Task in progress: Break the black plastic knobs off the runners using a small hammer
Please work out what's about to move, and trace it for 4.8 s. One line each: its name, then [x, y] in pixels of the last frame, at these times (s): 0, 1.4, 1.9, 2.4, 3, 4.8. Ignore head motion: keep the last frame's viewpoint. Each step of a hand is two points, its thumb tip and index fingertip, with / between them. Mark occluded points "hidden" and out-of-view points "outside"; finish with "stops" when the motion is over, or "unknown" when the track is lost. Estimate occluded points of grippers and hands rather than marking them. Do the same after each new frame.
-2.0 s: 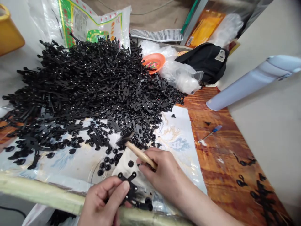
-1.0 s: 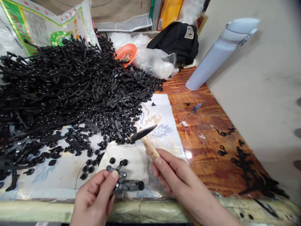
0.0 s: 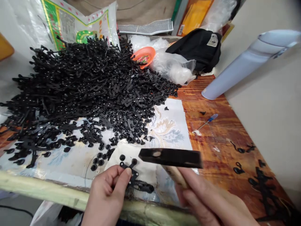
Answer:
small hammer with wooden handle: [175, 174] [129, 146] [129, 144] [131, 145] [149, 169] [113, 150]
black plastic runner piece: [134, 179] hidden hidden [133, 173] [134, 179] [97, 189]
right hand: [174, 190]/[162, 158] [140, 166]/[134, 162] [141, 163]/[134, 161] [142, 163]/[137, 158] [174, 182]/[154, 159] [127, 163]/[122, 168]

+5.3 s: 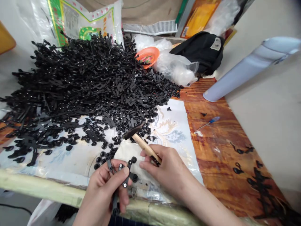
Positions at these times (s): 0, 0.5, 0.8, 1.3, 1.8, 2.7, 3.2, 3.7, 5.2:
small hammer with wooden handle: [142, 144] [136, 144] [137, 143] [145, 144] [169, 141] [173, 141] [158, 164] [149, 166] [132, 143]
black plastic runner piece: [122, 178] [126, 174] [128, 175] [129, 174] [129, 171] [131, 172] [129, 174] [126, 174] [127, 172]
left hand: [130, 165]/[127, 168] [135, 162]/[130, 167] [137, 163]/[131, 168] [138, 164]/[130, 168] [137, 163]/[126, 165] [140, 166]/[130, 167] [137, 162]/[132, 171] stops
right hand: [145, 163]/[141, 159] [144, 161]/[139, 161] [144, 161]/[142, 162] [143, 158]/[149, 163] [168, 148]/[172, 164] [168, 147]/[173, 164] [175, 181]/[156, 159] [170, 181]/[151, 157] [139, 163]/[133, 161]

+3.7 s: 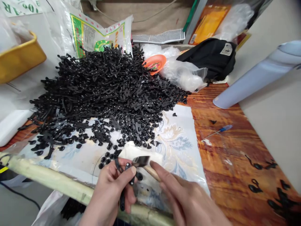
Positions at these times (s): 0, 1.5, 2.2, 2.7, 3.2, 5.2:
small hammer with wooden handle: [150, 170] [136, 146] [149, 167] [145, 170] [162, 169] [186, 143]
black plastic runner piece: [127, 175] [128, 174] [126, 172] [124, 173] [125, 173] [135, 168]
left hand: [139, 164]/[133, 169] [139, 165]/[132, 169] [137, 167]/[133, 168] [136, 167]/[130, 174] [135, 168]/[129, 170] [133, 194]/[130, 166]
right hand: [171, 188]/[153, 161] [141, 167]/[136, 164] [162, 180]/[147, 161] [168, 184]/[151, 163] [167, 186]/[153, 162] [137, 157]/[146, 141]

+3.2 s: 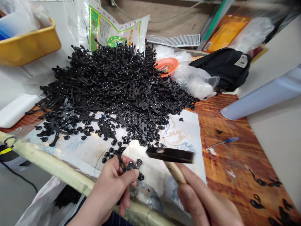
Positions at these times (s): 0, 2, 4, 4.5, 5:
small hammer with wooden handle: [175, 171] [197, 150] stops
black plastic runner piece: [131, 169] [145, 166] hidden hidden hidden
left hand: [141, 166]/[134, 167] [144, 191]/[139, 164] [133, 166]/[124, 185] [130, 170]/[123, 186] [127, 165]/[116, 182]
right hand: [172, 188]/[160, 162] [150, 155]/[156, 141] [162, 159]/[154, 146] [151, 158]/[144, 160] [147, 178]/[143, 178]

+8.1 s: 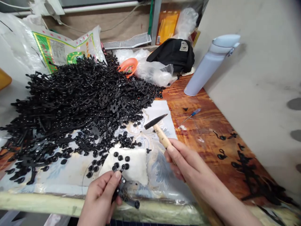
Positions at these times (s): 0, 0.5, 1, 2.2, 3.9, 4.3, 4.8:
small hammer with wooden handle: [162, 136] [163, 142] [160, 145] [142, 174] [131, 155] [146, 153] [148, 154]
black plastic runner piece: [122, 188] [124, 187] [123, 186] [124, 188] [110, 197] [107, 180] [110, 180]
left hand: [125, 170]/[121, 188] [126, 169]/[122, 186] [126, 170]/[122, 183] [122, 174]/[116, 194] [116, 184]/[119, 203] [114, 165]/[114, 185] [118, 167]/[116, 186]
right hand: [167, 147]/[169, 158] [166, 155]/[168, 166] [165, 159]/[163, 167] [164, 187]/[142, 164] [123, 181]/[130, 175] [149, 163]/[155, 181] [151, 164]/[153, 179]

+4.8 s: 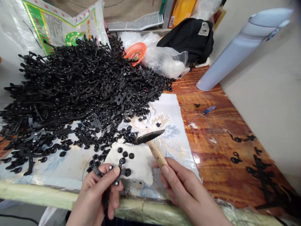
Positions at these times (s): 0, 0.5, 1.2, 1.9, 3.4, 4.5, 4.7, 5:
small hammer with wooden handle: [157, 154] [148, 157] [154, 157] [154, 157] [135, 168] [147, 142] [143, 142] [124, 150]
black plastic runner piece: [112, 179] [112, 179] [113, 177] [115, 177] [109, 179] [127, 205] [122, 196] [108, 191]
left hand: [121, 165]/[119, 185] [120, 165]/[118, 183] [123, 166]/[115, 179] [125, 166]/[118, 178] [118, 165]/[113, 179] unknown
right hand: [160, 165]/[160, 181] [160, 174]/[144, 155] [168, 175]/[152, 162] [166, 176]/[153, 170] [155, 185]/[135, 161] [124, 177]/[137, 174] [132, 164]/[135, 163] [134, 163]/[131, 166]

